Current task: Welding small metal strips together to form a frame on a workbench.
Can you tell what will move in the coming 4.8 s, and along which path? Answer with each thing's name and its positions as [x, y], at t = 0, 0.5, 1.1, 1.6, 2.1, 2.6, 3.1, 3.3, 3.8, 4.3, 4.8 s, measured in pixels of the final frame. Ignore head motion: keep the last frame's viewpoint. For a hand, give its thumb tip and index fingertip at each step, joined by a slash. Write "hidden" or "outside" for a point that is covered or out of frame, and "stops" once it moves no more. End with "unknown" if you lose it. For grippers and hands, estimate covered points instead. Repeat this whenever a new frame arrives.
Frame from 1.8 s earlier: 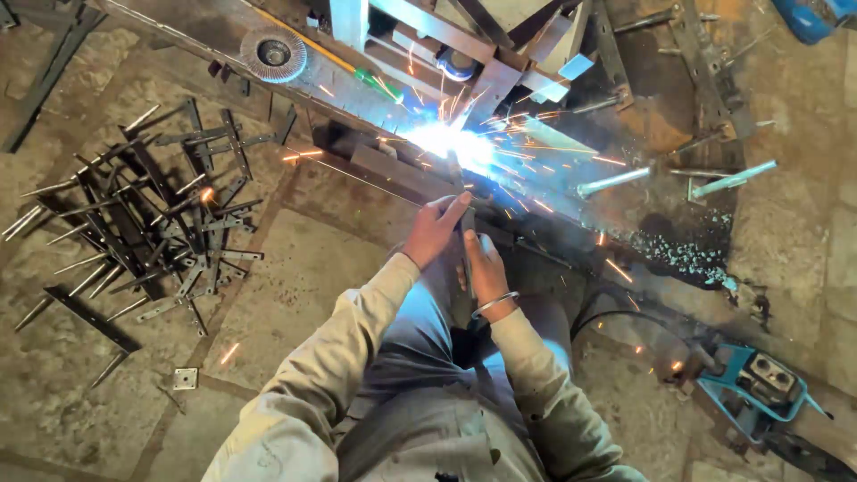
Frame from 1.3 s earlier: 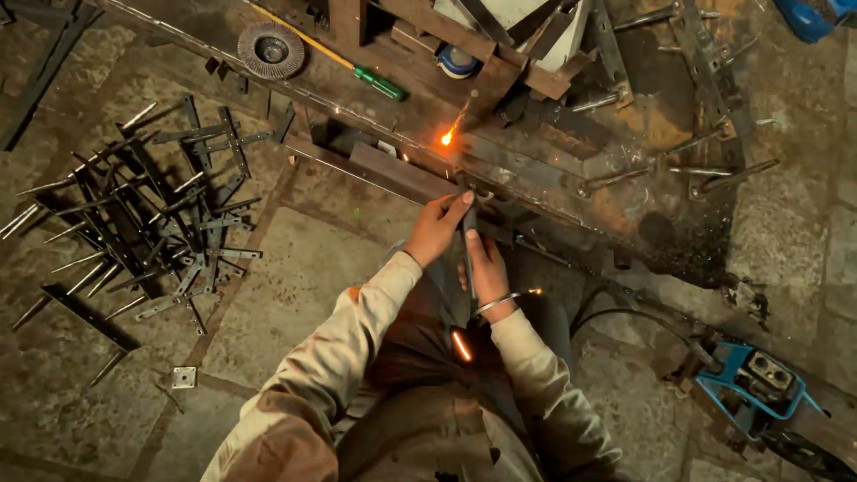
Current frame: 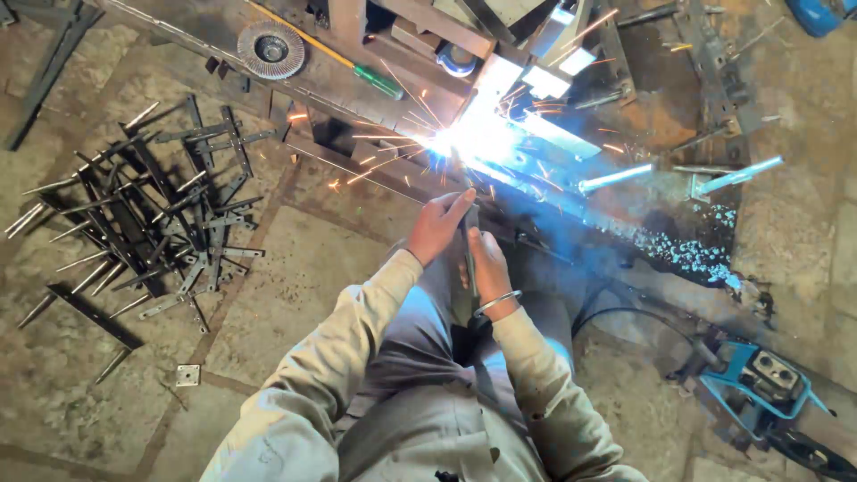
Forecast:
welding torch: [470, 216] [490, 220] [509, 299] [504, 293] [506, 292] [495, 287] [499, 274] [498, 274] [485, 271] [488, 287] [479, 275]
metal strip with two pins: [517, 162] [517, 162] [517, 162] [517, 162] [517, 162] [517, 162] [518, 150] [508, 151] [505, 145] [389, 170] [202, 324]
left hand: [469, 194]/[469, 209] [471, 200]/[473, 205] [453, 202]/[452, 208] [487, 213]/[481, 218] [447, 108]/[438, 110] [489, 95]/[464, 98] [487, 114]/[460, 126] [489, 96]/[463, 114] [487, 91]/[467, 100] [294, 87]/[302, 129] [235, 272]/[240, 294]
right hand: [475, 229]/[465, 243] [488, 240]/[477, 239] [535, 296]/[512, 295] [527, 288]/[507, 284] [525, 287]/[500, 284] [516, 282]/[495, 277] [502, 270]/[485, 269] [499, 269]/[484, 273] [488, 268]/[475, 268] [496, 279]/[473, 282] [496, 262]/[466, 270]

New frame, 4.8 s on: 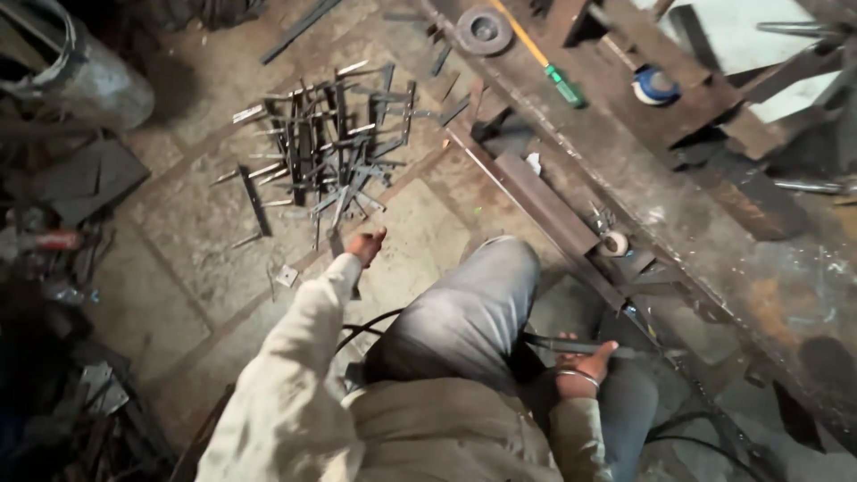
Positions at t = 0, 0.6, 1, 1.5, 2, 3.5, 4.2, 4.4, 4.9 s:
welding torch: [589, 348] [597, 350] [584, 366] [567, 356] [578, 339] [576, 344] [572, 347] [575, 349] [581, 353]
metal strip with two pins: outside outside outside outside outside outside outside outside [811, 332]
left hand: [385, 229]/[379, 249] [341, 221]/[342, 240] [298, 90]/[276, 90] [508, 211]/[507, 199] [755, 296]/[747, 260] [759, 198]/[751, 191] outside [811, 309]/[812, 269] [661, 341]/[689, 297]
right hand: [615, 344]/[577, 337] [629, 346]/[584, 338] [610, 362]/[575, 352] [575, 354]/[560, 346] [569, 332]/[558, 331] [579, 341]/[565, 334] [577, 343]/[562, 338] [579, 346]/[566, 340] [585, 352]/[570, 345]

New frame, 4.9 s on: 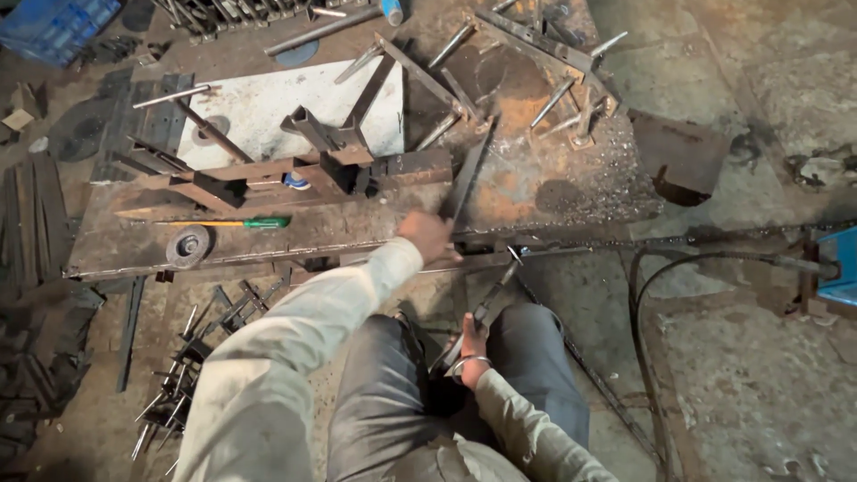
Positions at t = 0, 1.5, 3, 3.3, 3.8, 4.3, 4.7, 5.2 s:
welding torch: [475, 316] [487, 316] [506, 318] [501, 311] [470, 299] [424, 275] [415, 271] [413, 272]
metal strip with two pins: [467, 178] [440, 205] [384, 218] stops
left hand: [459, 263]/[442, 224] [381, 217]/[380, 219] [357, 259]/[351, 256] [365, 253]/[340, 245] [372, 259]/[357, 245] [388, 255]/[374, 248] [397, 267]/[400, 263] [393, 267]/[408, 269]
right hand: [471, 313]/[469, 319] [475, 317]/[475, 323] [503, 306]/[501, 317] [497, 309]/[494, 317] [468, 331]/[470, 323] [428, 288]/[436, 287] [417, 284]/[427, 292] [410, 284]/[421, 290]

